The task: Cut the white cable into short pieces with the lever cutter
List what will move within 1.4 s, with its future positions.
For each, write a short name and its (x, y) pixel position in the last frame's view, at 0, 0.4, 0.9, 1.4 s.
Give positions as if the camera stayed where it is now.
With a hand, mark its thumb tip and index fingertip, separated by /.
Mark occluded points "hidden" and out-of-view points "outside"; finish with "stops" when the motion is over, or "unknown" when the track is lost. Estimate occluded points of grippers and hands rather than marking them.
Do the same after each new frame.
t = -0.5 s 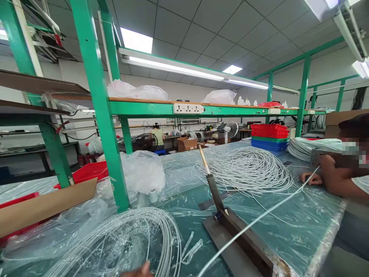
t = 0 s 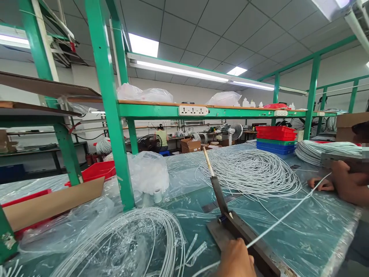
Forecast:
lever cutter arm with wrapped handle: (209, 165) (209, 165) (209, 163) (232, 161)
white cable: (259, 237) (253, 224) (255, 222) (254, 226)
left hand: (247, 256)/(242, 245) (238, 231)/(241, 242) (240, 227)/(238, 246) (239, 233)/(238, 249)

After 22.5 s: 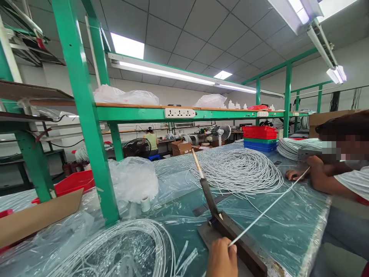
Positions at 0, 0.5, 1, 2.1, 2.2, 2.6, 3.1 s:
lever cutter arm with wrapped handle: (198, 167) (198, 167) (199, 165) (282, 242) hidden hidden hidden
white cable: (243, 232) (251, 230) (248, 231) (239, 241) (239, 241) (239, 240) (217, 217)
left hand: (231, 247)/(233, 246) (236, 240)/(238, 256) (232, 236)/(237, 256) (232, 240)/(235, 257) (232, 241)/(234, 257) (233, 239)/(234, 258) (215, 222)/(219, 230)

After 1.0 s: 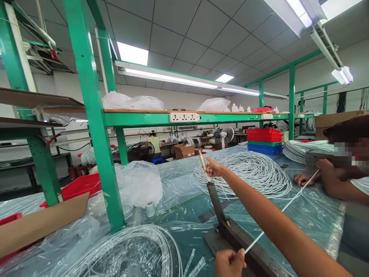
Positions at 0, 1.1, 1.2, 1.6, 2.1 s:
lever cutter arm with wrapped handle: (205, 168) (297, 253) hidden hidden hidden
white cable: (257, 239) (248, 249) (248, 249) (248, 249) (224, 223)
left hand: (242, 244)/(247, 267) (242, 249)/(246, 267) (242, 250)/(245, 267) (243, 248)/(245, 269) (224, 229)/(228, 238)
right hand: (206, 156)/(203, 167) outside unknown

